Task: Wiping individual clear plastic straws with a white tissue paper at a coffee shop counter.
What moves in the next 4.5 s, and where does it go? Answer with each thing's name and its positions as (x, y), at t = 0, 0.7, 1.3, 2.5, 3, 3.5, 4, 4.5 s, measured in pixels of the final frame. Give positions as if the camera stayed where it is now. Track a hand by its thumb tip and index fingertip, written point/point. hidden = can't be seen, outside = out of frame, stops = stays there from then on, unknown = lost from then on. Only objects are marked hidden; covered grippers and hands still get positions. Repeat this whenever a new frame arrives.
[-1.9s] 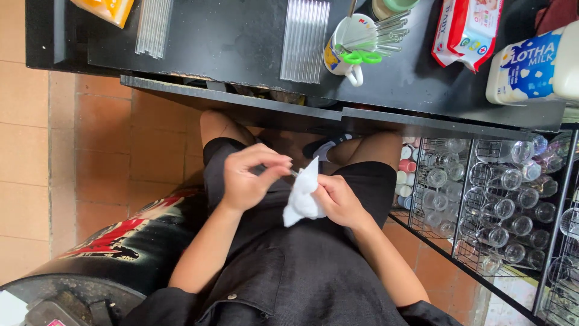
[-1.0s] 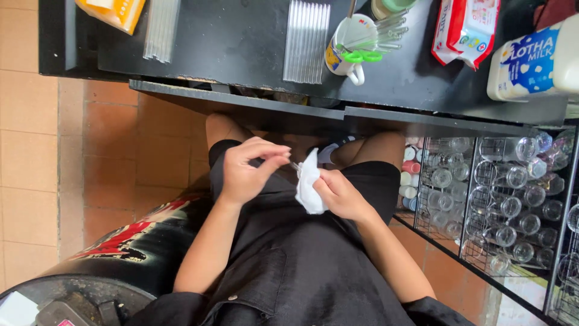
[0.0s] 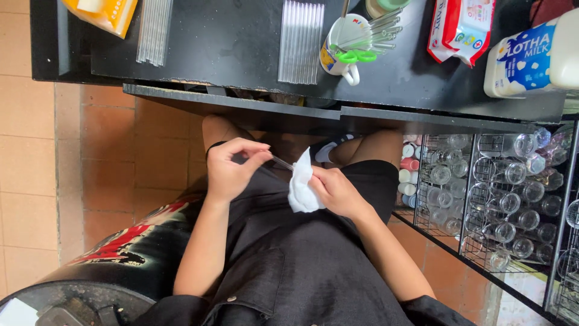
white tissue paper: (302, 185) (297, 183) (300, 180) (335, 172) (338, 171) (340, 173) (333, 172) (335, 175)
clear plastic straw: (285, 164) (287, 168) hidden (177, 36) (170, 19) hidden hidden hidden
left hand: (271, 156)/(267, 148) (281, 164)/(279, 157) (295, 171)/(293, 163) (187, 70)/(178, 77) (181, 39)/(159, 32) (170, 32)/(133, 5) (264, 50)/(254, 50) (264, 60)/(260, 61)
right hand: (309, 180)/(302, 180) (304, 180)/(288, 176) (301, 179)/(295, 174) (340, 165)/(325, 157) (344, 166)/(330, 157) (344, 167)/(330, 158) (335, 164)/(322, 156) (341, 161)/(325, 151)

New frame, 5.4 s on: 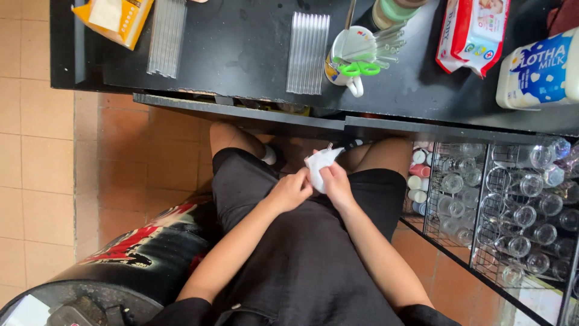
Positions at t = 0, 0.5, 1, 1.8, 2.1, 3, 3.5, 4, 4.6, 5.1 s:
white tissue paper: (320, 167) (334, 158) (315, 170) (337, 155) (325, 160) (334, 153) (340, 152) (313, 167) (340, 153) (333, 154)
clear plastic straw: (318, 163) (320, 169) (322, 162) (317, 159) (323, 158) (318, 158) (319, 161) (327, 154) (321, 160) (317, 162)
left hand: (312, 186)/(308, 178) (308, 178)/(311, 175) (306, 174)/(306, 171) (304, 165)/(302, 177) (304, 163)/(301, 178) (305, 168)/(308, 164) (307, 171)/(309, 169) (303, 166)/(306, 177) (306, 170)/(307, 169) (308, 172)/(307, 170)
right hand: (321, 167)/(315, 152) (340, 154)/(339, 144) (315, 169)/(313, 162) (340, 152)/(342, 143) (325, 160)/(326, 152) (339, 152)/(335, 150) (346, 148)/(341, 146) (314, 167)/(309, 159) (351, 148)/(343, 147) (336, 155)/(337, 145)

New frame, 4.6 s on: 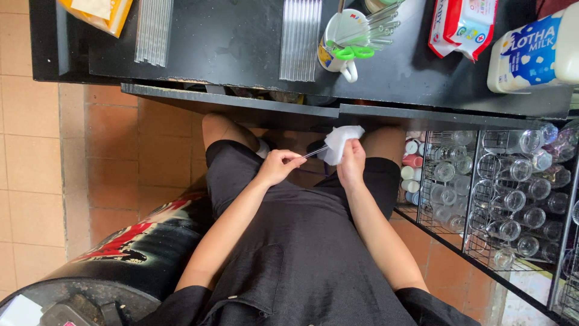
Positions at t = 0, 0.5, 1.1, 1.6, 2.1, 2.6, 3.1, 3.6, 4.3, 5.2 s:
white tissue paper: (337, 143) (330, 144) (316, 153) (308, 157) (310, 161) (309, 162) (306, 163) (302, 161) stops
clear plastic straw: (318, 151) (314, 153) (326, 143) (299, 149) (295, 149) (294, 150) (288, 145) (297, 157) (289, 145) (285, 143)
left hand: (303, 161)/(304, 160) (306, 163)/(304, 162) (308, 166)/(305, 164) (290, 147)/(294, 137) (282, 141)/(282, 135) (283, 142)/(282, 133) (273, 138)/(273, 129) (294, 150)/(296, 143) (274, 136)/(272, 124) (266, 132)/(266, 126)
right hand: (348, 138)/(340, 138) (334, 146)/(334, 135) (318, 155)/(312, 146) (308, 160)/(297, 159) (310, 160)/(301, 162) (309, 159)/(298, 157) (308, 159)/(304, 161) (306, 162)/(300, 157) (309, 159)/(303, 158) (310, 157)/(303, 157)

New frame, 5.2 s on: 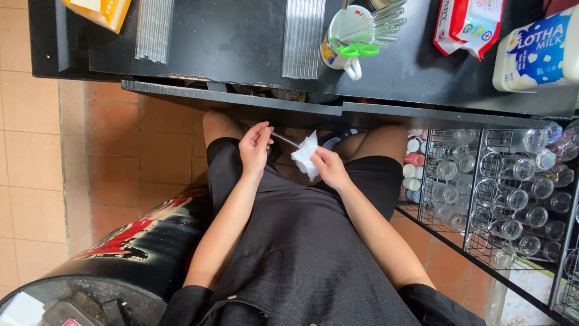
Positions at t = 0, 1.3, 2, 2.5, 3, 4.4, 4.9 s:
white tissue paper: (306, 156) (302, 157) (305, 160) (302, 156) (303, 156) (331, 154) (329, 155)
clear plastic straw: (287, 140) (296, 150) (287, 145) (297, 150) (290, 145) (182, 40) (174, 27)
left hand: (268, 130)/(268, 123) (291, 145)/(291, 139) (274, 135)/(273, 129) (296, 148)/(296, 143) (279, 137)/(278, 132) (188, 71)/(184, 76) (186, 64)/(181, 63)
right hand: (311, 156)/(304, 155) (307, 160)/(301, 155) (308, 160)/(300, 159) (307, 159)/(302, 147) (308, 156)/(303, 157) (324, 150)/(316, 147) (324, 152)/(316, 148)

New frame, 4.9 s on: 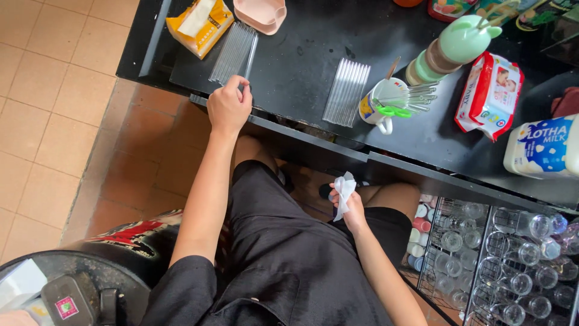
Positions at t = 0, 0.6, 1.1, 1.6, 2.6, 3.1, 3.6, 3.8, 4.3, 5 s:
clear plastic straw: (250, 60) hidden hidden (261, 57) (290, 73) (279, 63) (216, 43) (213, 49) (213, 54) (214, 55)
left hand: (248, 88)/(245, 86) (241, 76)/(220, 48) (243, 73)/(224, 48) (285, 92)/(285, 79) (315, 103)/(306, 75) (272, 79)/(270, 70) (208, 57)/(208, 52) (202, 62)/(202, 60) (217, 60)/(211, 52) (332, 102)/(320, 104)
right hand: (340, 189)/(332, 185) (337, 191)/(330, 186) (337, 191)/(330, 185) (337, 190)/(329, 186) (336, 189)/(327, 186) (335, 190)/(327, 185) (335, 190)/(327, 185) (333, 190)/(326, 185) (336, 188)/(327, 185) (355, 184)/(339, 186)

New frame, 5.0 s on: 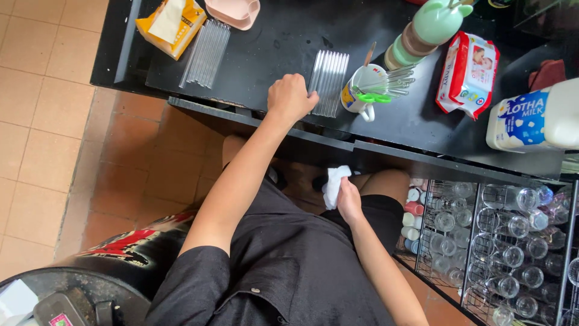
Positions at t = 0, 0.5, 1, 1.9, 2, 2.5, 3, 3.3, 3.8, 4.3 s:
white tissue paper: (336, 184) (332, 185) (334, 187) (336, 170) (334, 172) (331, 178) (323, 181) (343, 174) (324, 180) (337, 172)
clear plastic straw: (314, 80) (313, 66) (317, 124) (323, 183) (323, 184) (323, 183) (323, 179) (326, 179) (329, 176) (322, 179)
left hand: (316, 94)/(303, 97) (312, 84)/(302, 91) (308, 142)/(310, 143) (316, 185)/(315, 187) (315, 185)/(316, 187) (316, 188)/(316, 189) (314, 190)/(313, 190) (315, 189)/(312, 188) (312, 186)/(312, 182) (310, 184)/(313, 181)
right hand: (347, 175)/(330, 179) (342, 176)/(329, 175) (347, 174)/(332, 172) (353, 170)/(334, 164) (350, 171)/(331, 165) (326, 181)/(326, 173) (320, 186)/(318, 180) (339, 173)/(339, 168) (320, 182)/(317, 177) (345, 173)/(338, 164)

